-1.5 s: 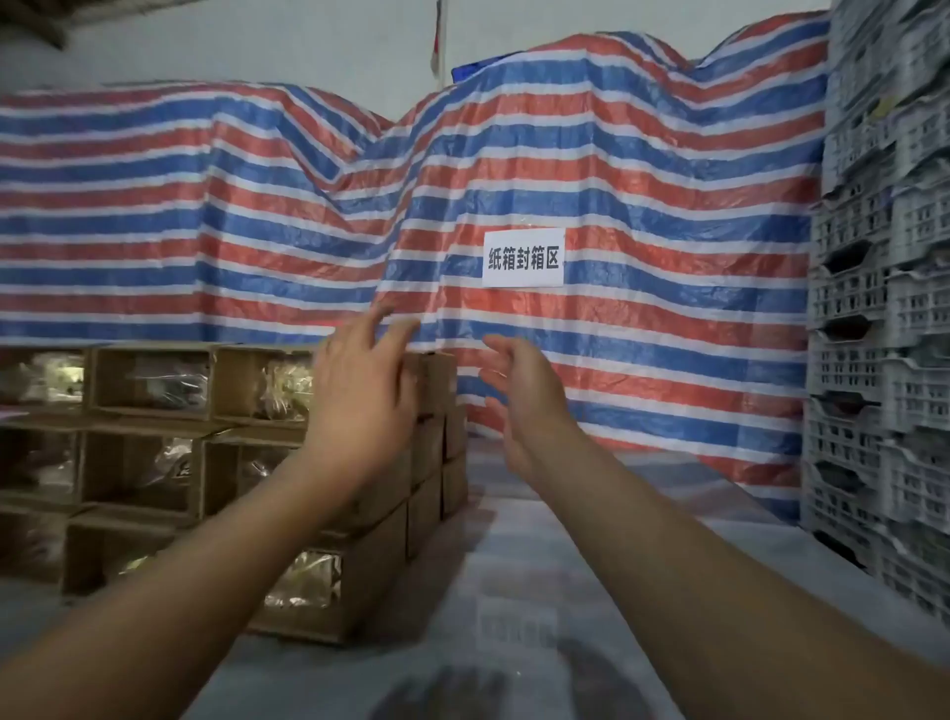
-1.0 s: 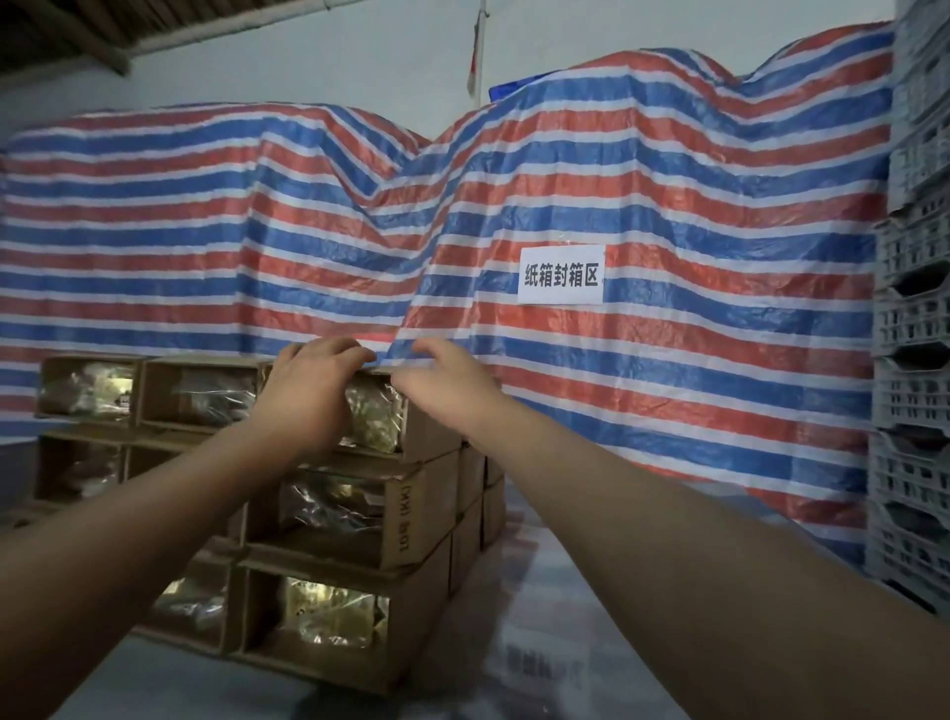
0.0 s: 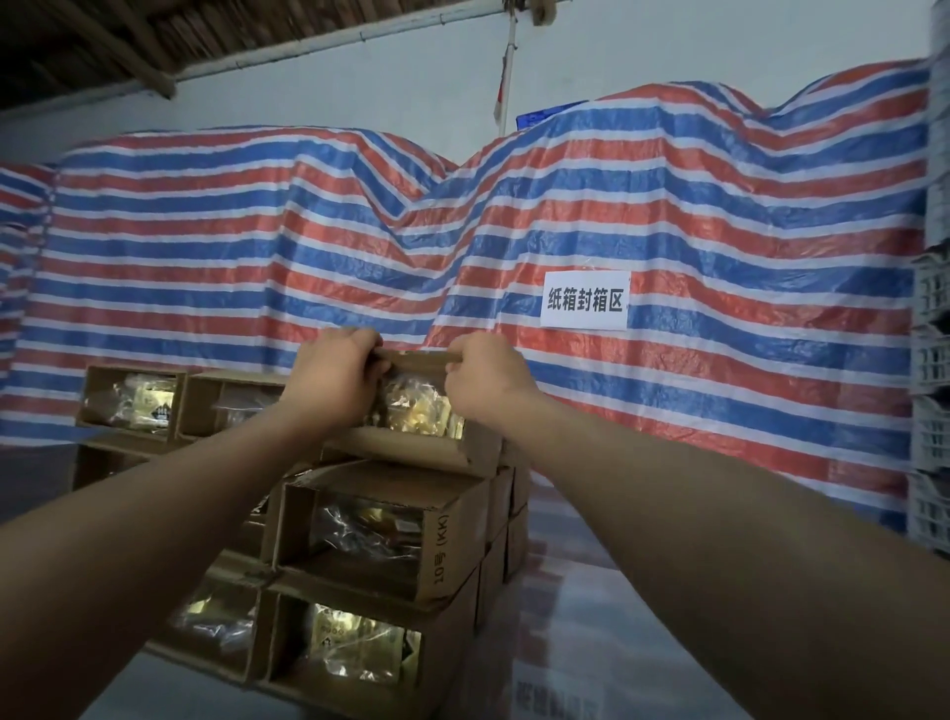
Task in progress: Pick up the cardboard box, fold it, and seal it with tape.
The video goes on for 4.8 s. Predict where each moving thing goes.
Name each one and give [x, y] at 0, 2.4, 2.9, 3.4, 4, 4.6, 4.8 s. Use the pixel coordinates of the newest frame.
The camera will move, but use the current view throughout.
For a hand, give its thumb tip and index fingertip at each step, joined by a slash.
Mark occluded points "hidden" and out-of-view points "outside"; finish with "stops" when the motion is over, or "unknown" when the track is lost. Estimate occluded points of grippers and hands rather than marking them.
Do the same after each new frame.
brown cardboard box: [416, 411] outside outside outside outside stops
left hand: [384, 355]/[379, 348] [631, 581]/[674, 624] [637, 568]/[677, 604] [665, 592]/[697, 633] [661, 595]/[680, 595] [650, 607]/[680, 600] [652, 607]/[675, 594]
right hand: [455, 369]/[444, 370] [867, 554]/[834, 555] [821, 584]/[797, 593] [826, 615]/[811, 597] [853, 575]/[828, 586] [828, 600]/[801, 613] [871, 565]/[813, 607]

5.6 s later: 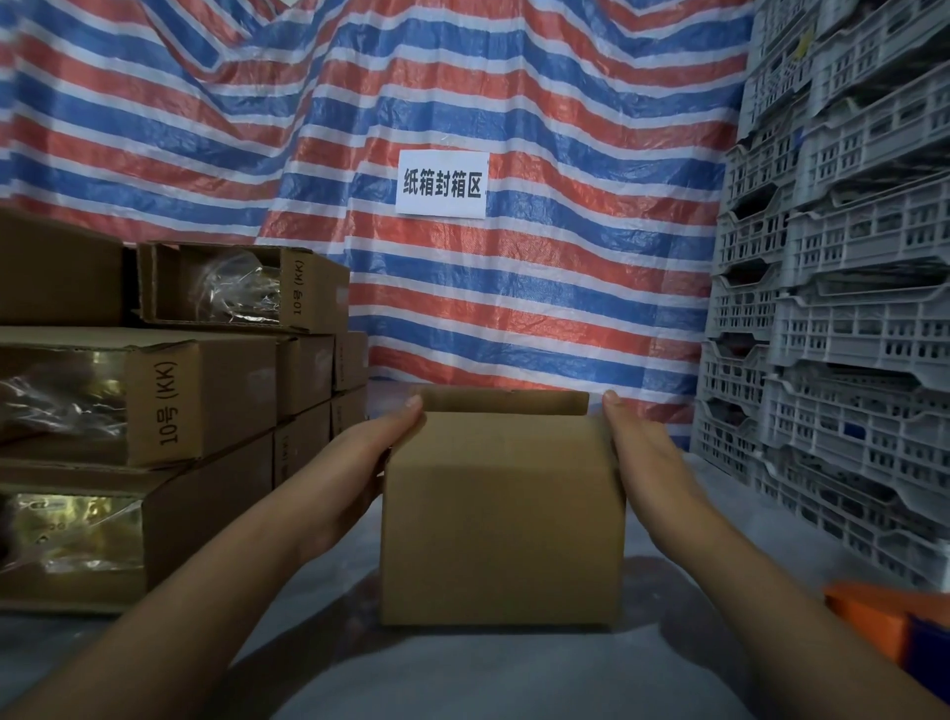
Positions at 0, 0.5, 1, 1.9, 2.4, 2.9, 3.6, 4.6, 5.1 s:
brown cardboard box: [503, 512] [501, 518] [502, 518] [502, 531] [503, 545] [510, 551] [512, 558] [503, 540] [508, 541]
orange and blue tape dispenser: [898, 626] [898, 626] [898, 626] [898, 626] [898, 626] [898, 626] [946, 666] [546, 346] [514, 372]
left hand: [425, 405]/[447, 425] [425, 432]/[437, 438] [421, 426]/[398, 365] [428, 423]/[430, 432] [580, 472]/[559, 427] [578, 475]/[555, 428] [583, 475]/[560, 432] [466, 366]/[490, 396] [428, 346]/[463, 363]
right hand: [606, 383]/[577, 416] [579, 434]/[559, 417] [579, 436]/[577, 407] [579, 433]/[566, 433] [575, 434]/[571, 435] [640, 393]/[651, 431] [856, 639]/outside [536, 229]/[530, 312] [462, 276]/[491, 340]

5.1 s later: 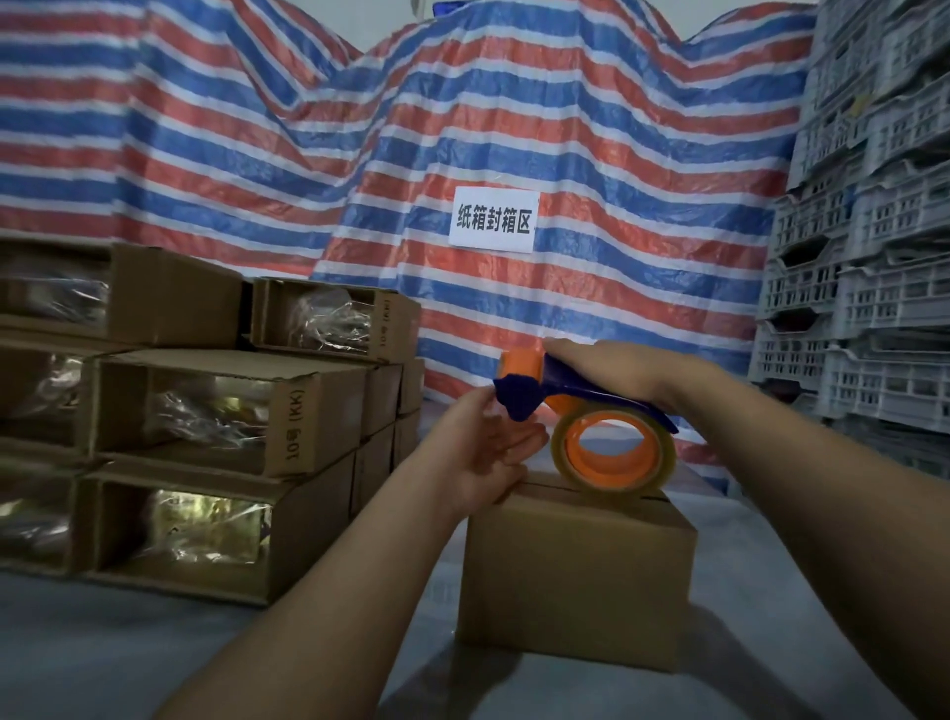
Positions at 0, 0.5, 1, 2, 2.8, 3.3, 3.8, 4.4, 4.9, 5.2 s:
orange and blue tape dispenser: [591, 420] [590, 420] [613, 424] [603, 437] [590, 447] [619, 438] [654, 455] [655, 459] [678, 451] [804, 467]
left hand: [512, 390]/[540, 406] [511, 402]/[517, 402] [519, 445]/[508, 421] [457, 452]/[455, 458] [469, 488]/[462, 497] [459, 485]/[442, 493] [478, 492]/[469, 521] [506, 426]/[490, 459] [515, 465]/[514, 493] [511, 467]/[511, 494]
right hand: [544, 330]/[566, 388] [544, 333]/[559, 389] [552, 345]/[579, 399] [523, 382]/[562, 415] [506, 398]/[547, 425] [528, 390]/[585, 416] [554, 415]/[608, 435] [559, 417]/[605, 436] [572, 389]/[624, 424] [677, 397]/[718, 433]

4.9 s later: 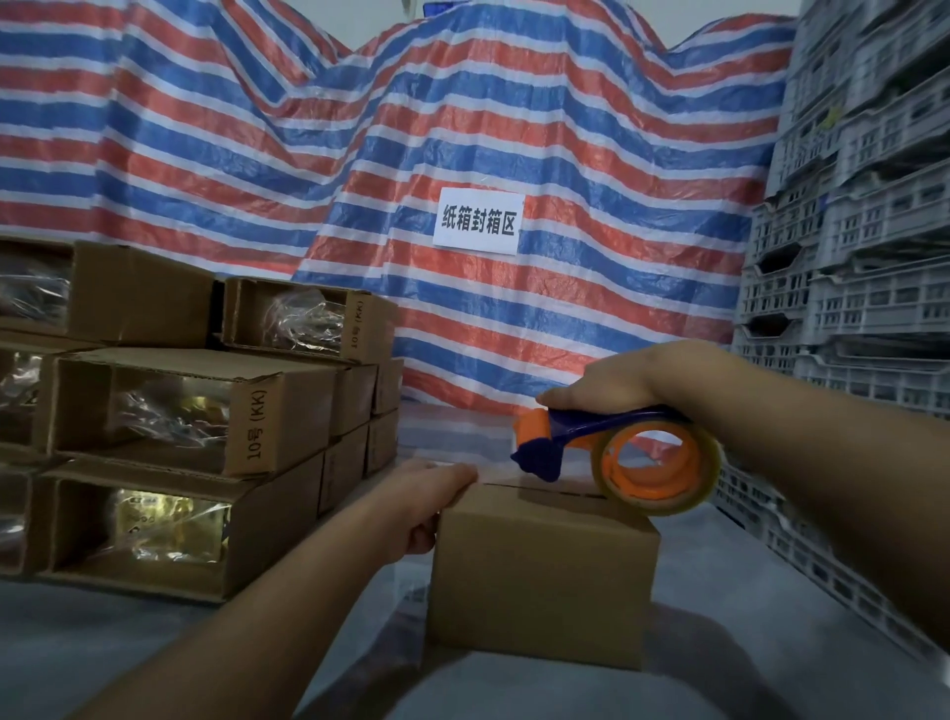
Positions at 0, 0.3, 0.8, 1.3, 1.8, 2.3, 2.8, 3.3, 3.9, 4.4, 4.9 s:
brown cardboard box: [542, 572] [541, 571] [540, 567] [559, 579] [559, 588] [557, 586] [564, 587] [558, 586] [540, 569] [544, 565] [497, 506]
orange and blue tape dispenser: [623, 453] [740, 469] [745, 557] [747, 563] [771, 551] [793, 574] [835, 684] [872, 662] stops
left hand: [476, 466]/[476, 493] [472, 468]/[473, 494] [464, 454]/[464, 505] [635, 504]/[627, 490] [633, 513]/[627, 484] [633, 503]/[617, 483] [633, 492]/[619, 478] [613, 544]/[597, 557] [458, 393]/[484, 413] [493, 526]/[474, 477] [446, 452]/[443, 477]
right hand: [534, 391]/[583, 426] [635, 401]/[675, 435] [662, 459]/[671, 500] [676, 464]/[692, 524] [671, 480]/[721, 498] [713, 536]/[741, 528] [774, 612]/[804, 633] [601, 393]/[574, 408] [631, 468]/[575, 498] [662, 472]/[627, 473] [548, 452]/[558, 477]

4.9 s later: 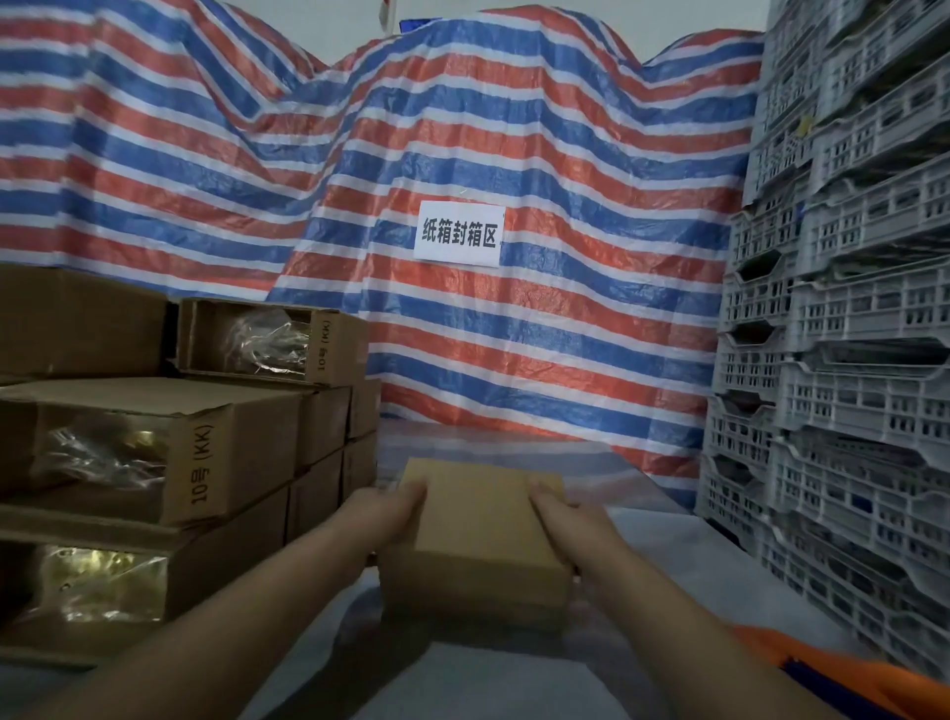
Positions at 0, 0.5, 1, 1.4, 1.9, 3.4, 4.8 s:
brown cardboard box: [478, 542] [452, 501] [444, 477] [446, 473] [418, 474] stops
brown cardboard box: [273, 341] [273, 341] [273, 341] [273, 341] [273, 341] [273, 341] [443, 385]
left hand: [421, 483]/[419, 510] [403, 457]/[395, 480] [398, 431]/[385, 455] [388, 436]/[387, 456] [433, 333]/[445, 357] [147, 209]/[142, 222] [362, 272]/[391, 275]
right hand: [532, 479]/[544, 504] [496, 470]/[500, 478] [478, 442]/[489, 462] [497, 431]/[508, 462] [504, 353]/[506, 369] [277, 266]/[324, 251] [530, 293]/[526, 312]

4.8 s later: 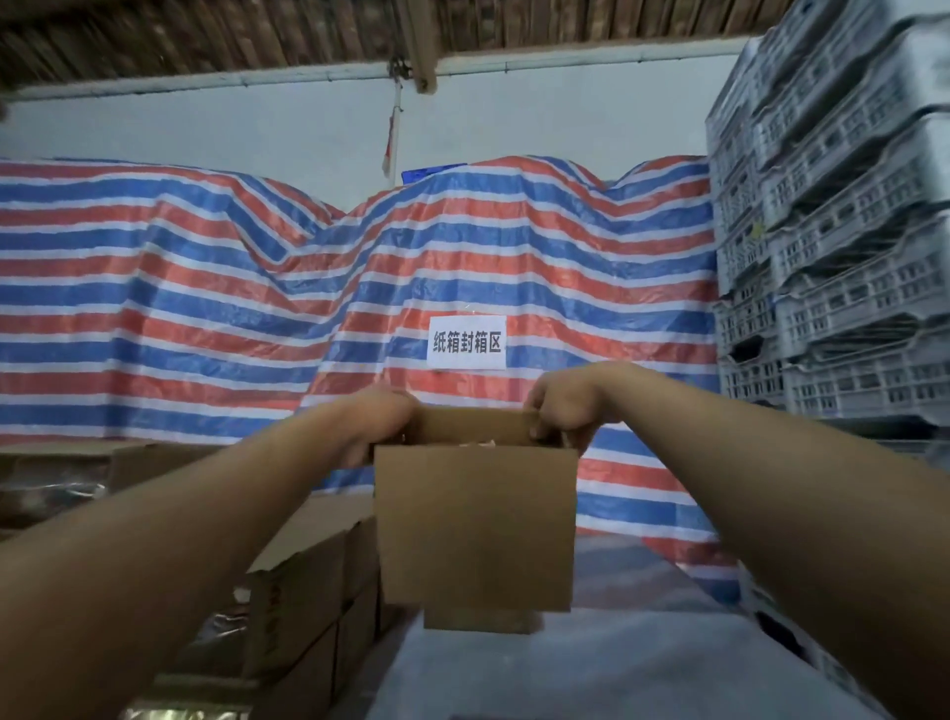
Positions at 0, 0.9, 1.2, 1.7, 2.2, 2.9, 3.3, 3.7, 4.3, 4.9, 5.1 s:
brown cardboard box: [475, 512] [580, 718] outside [587, 712] [585, 711] [576, 705] [582, 712] [595, 708] [592, 713] [587, 716] [583, 712]
left hand: [404, 428]/[427, 427] [483, 565]/[536, 611] [501, 580]/[528, 609] [480, 581]/[520, 613] [505, 619]/[525, 652] [486, 625]/[506, 640] [503, 621]/[520, 632] [478, 585]/[526, 609] [511, 627]/[525, 638] [508, 628]/[512, 618] [503, 624]/[505, 608]
right hand: [541, 427]/[539, 442] [629, 585]/[622, 617] [632, 584]/[620, 609] [669, 571]/[632, 619] [658, 604]/[636, 649] [666, 590]/[615, 620] [621, 628]/[631, 670] [638, 625]/[642, 659] [666, 579]/[615, 617] [641, 639]/[612, 607] [639, 638]/[630, 595]

